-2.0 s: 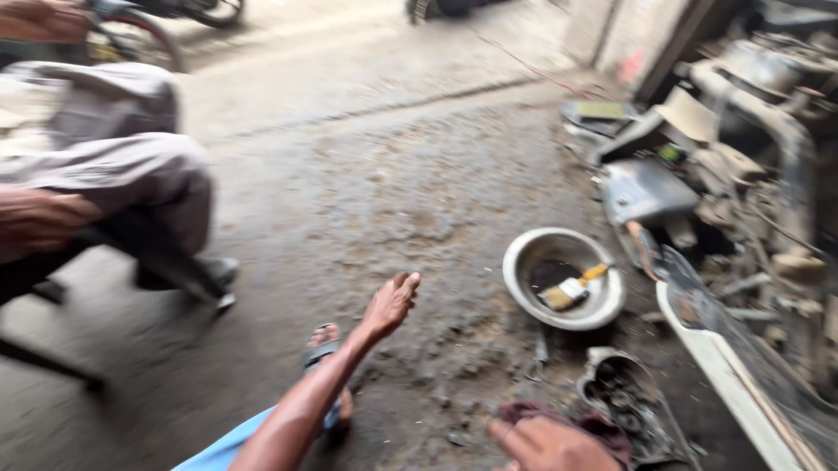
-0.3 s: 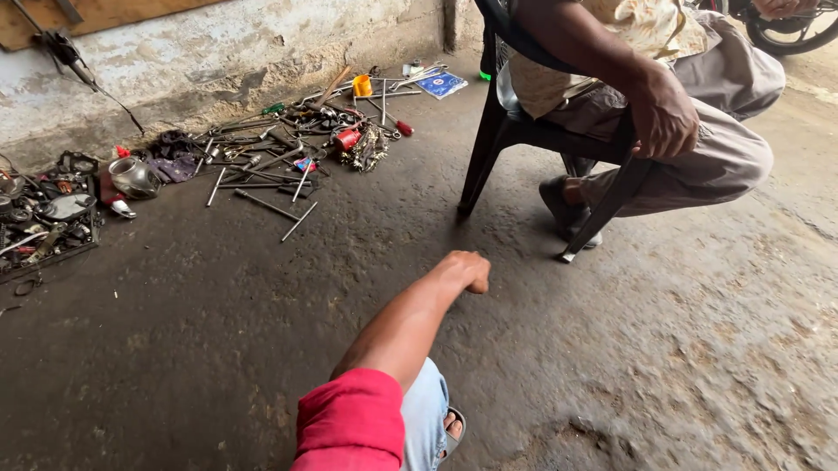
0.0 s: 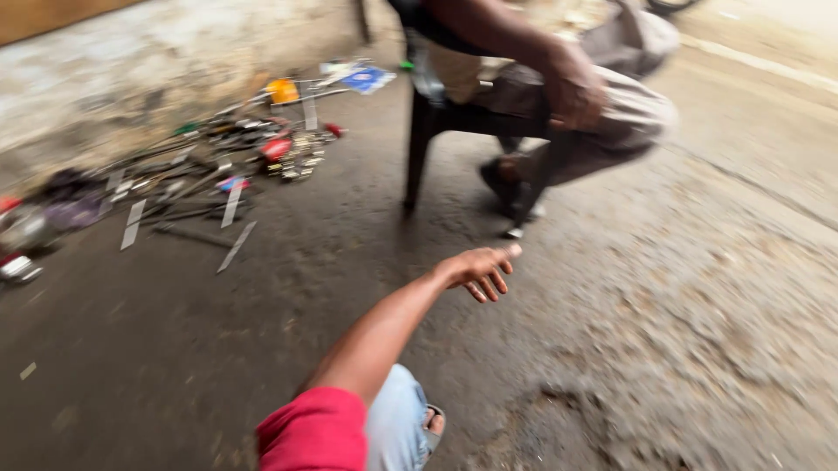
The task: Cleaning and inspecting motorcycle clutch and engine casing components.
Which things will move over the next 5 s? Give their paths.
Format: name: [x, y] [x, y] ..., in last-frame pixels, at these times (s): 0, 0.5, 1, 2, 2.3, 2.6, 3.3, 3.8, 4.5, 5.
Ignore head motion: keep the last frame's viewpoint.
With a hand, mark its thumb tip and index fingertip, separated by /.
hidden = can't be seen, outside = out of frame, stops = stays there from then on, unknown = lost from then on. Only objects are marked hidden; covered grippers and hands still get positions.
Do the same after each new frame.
left hand: [519, 255]/[504, 274] [541, 296]/[535, 301] [496, 313]/[500, 302] [485, 310]/[487, 302] [487, 305]/[489, 294] [513, 291]/[509, 265] [526, 307]/[534, 287] [509, 316]/[514, 306] stops

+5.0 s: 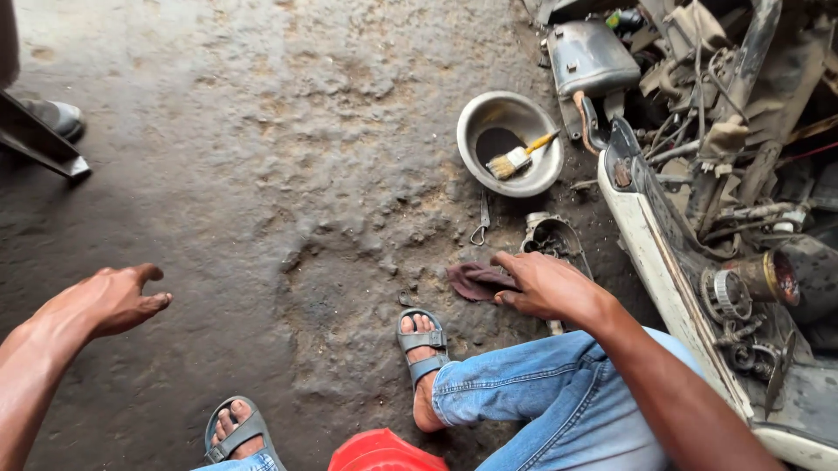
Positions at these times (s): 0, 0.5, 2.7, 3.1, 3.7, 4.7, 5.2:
grey metal engine casing cover: [560, 255] [560, 255] [560, 255] [742, 257] [412, 183] [214, 260] [261, 230]
round steel bowl: [509, 144] [509, 144] [509, 144] [509, 144] [509, 144] [500, 153] [445, 197]
maroon rag: [479, 280] [485, 283] [525, 381] [525, 381] hidden hidden hidden
small dark metal gear: hidden hidden [555, 251] [555, 251] hidden hidden [272, 241]
left hand: [164, 301]/[148, 277] [192, 296]/[179, 271] unknown
right hand: [499, 301]/[501, 263] [531, 312]/[528, 298] [549, 323]/[566, 323] [567, 321]/[575, 324] [411, 253]/[412, 254] [496, 197]/[498, 197] unknown

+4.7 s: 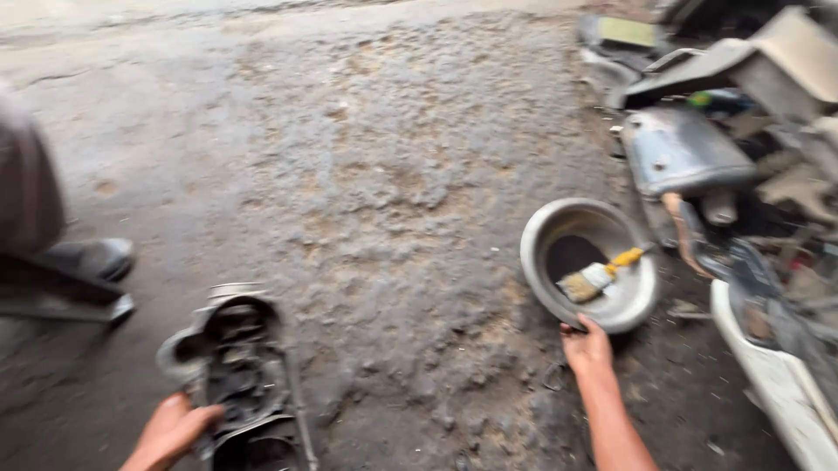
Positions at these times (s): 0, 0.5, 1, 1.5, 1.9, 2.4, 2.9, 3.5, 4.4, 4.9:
grey metal engine casing cover: [249, 406] [300, 402] [304, 416] [241, 449] outside outside [258, 463] [284, 451] outside outside
round steel bowl: [589, 266] [521, 323] [445, 386] [403, 459] [413, 373] stops
small dark metal gear: hidden [316, 353] [319, 350] [241, 368] [261, 387] [295, 385] [404, 365] [492, 348] [468, 326] [453, 313]
left hand: [216, 418]/[210, 420] [275, 393]/[276, 361] [286, 391]/[286, 362] [204, 432]/[204, 416] [220, 453]/[214, 418] [237, 469]/[228, 419] [227, 460]/[201, 422] [232, 457]/[237, 430] outside outside

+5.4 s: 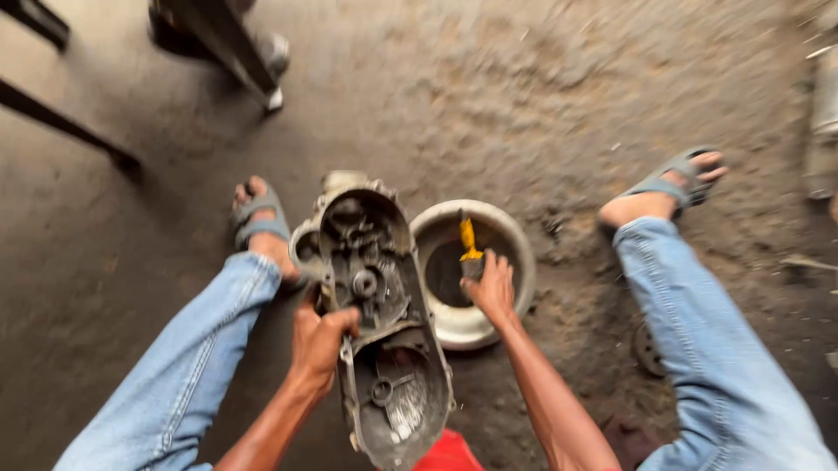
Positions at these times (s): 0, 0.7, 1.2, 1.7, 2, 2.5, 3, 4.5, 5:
grey metal engine casing cover: [380, 321] [386, 264] [400, 254] [398, 249] [398, 255] [409, 258] [412, 254] [410, 264] [416, 271]
yellow-handled paintbrush: [470, 254] [529, 280] [414, 313] [413, 319] [431, 317] [422, 327] [420, 340] [428, 331] [457, 297]
left hand: [353, 319]/[353, 335] [365, 268]/[358, 264] [368, 267]/[364, 271] [367, 268]/[365, 271] [366, 271]/[362, 276] [378, 278]/[376, 278] [387, 271]/[388, 271] [386, 272]/[384, 271] [394, 264]/[393, 263]
right hand: [463, 284]/[487, 252] [498, 275]/[511, 260] [389, 300]/[399, 281] [389, 305]/[393, 289] [396, 312]/[400, 294] [399, 309]/[406, 291] [419, 330]/[405, 295] [400, 325]/[406, 309] [457, 306]/[439, 272]

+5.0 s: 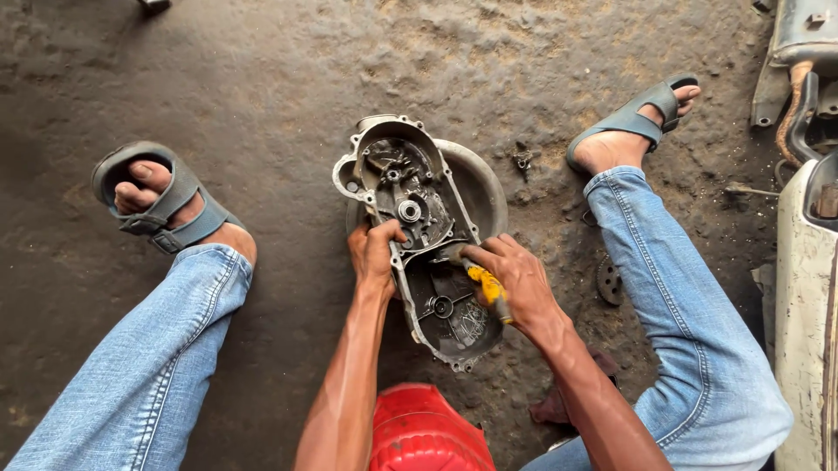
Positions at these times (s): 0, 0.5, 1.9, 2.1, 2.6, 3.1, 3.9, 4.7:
grey metal engine casing cover: [422, 241] [422, 245] [415, 235] [415, 238] [418, 236] [413, 229] [404, 221] [402, 209]
yellow-handled paintbrush: [482, 279] [480, 299] [470, 306] [474, 295] [469, 298] [467, 315] stops
left hand: [397, 235]/[394, 232] [399, 235]/[398, 232] [395, 240]/[393, 244] [396, 241]/[391, 238] [397, 239]/[392, 239] [398, 234]/[393, 238] [388, 229]/[382, 211] [383, 227]/[372, 223]
right hand: [477, 285]/[456, 248] [482, 271]/[453, 255] [463, 309]/[450, 283] [471, 301]/[454, 274] [462, 296]/[462, 279] [468, 301]/[456, 267] [473, 322]/[446, 307] [449, 333]/[449, 311]

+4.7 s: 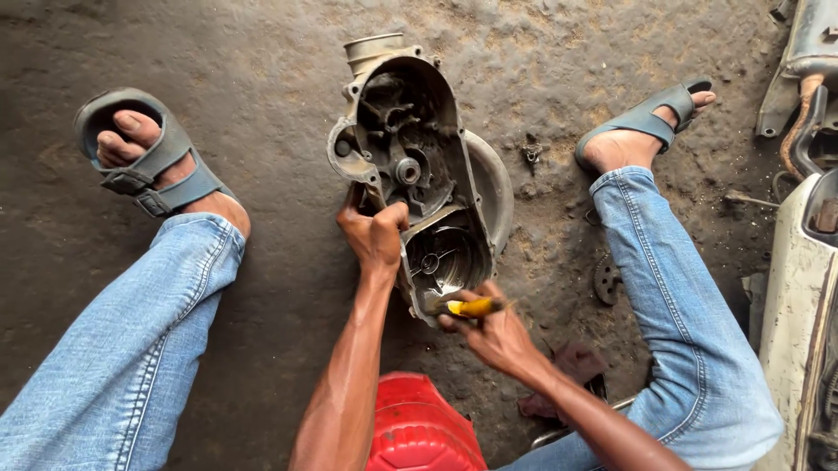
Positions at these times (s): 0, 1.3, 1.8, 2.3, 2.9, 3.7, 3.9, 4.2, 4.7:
grey metal engine casing cover: [416, 191] [418, 183] [410, 178] [353, 181] [279, 189] [286, 182] [292, 183] [288, 171] [302, 184]
yellow-handled paintbrush: [463, 307] [456, 311] [468, 315] [509, 264] [472, 258] [441, 203] [353, 160] [338, 145] [342, 174]
left hand: [395, 208]/[384, 203] [396, 215]/[387, 210] [383, 211]/[375, 207] [330, 203]/[320, 185] [259, 172]/[232, 127] [276, 217]/[223, 145] [280, 217]/[231, 142] [278, 213]/[236, 137] [279, 220]/[244, 141]
right hand: [449, 321]/[450, 299] [454, 314]/[450, 287] [479, 304]/[459, 280] [469, 256]/[475, 237] [447, 248]/[452, 223] [389, 196]/[396, 167] [317, 167]/[320, 142] [319, 153]/[314, 128] [334, 177]/[327, 151]

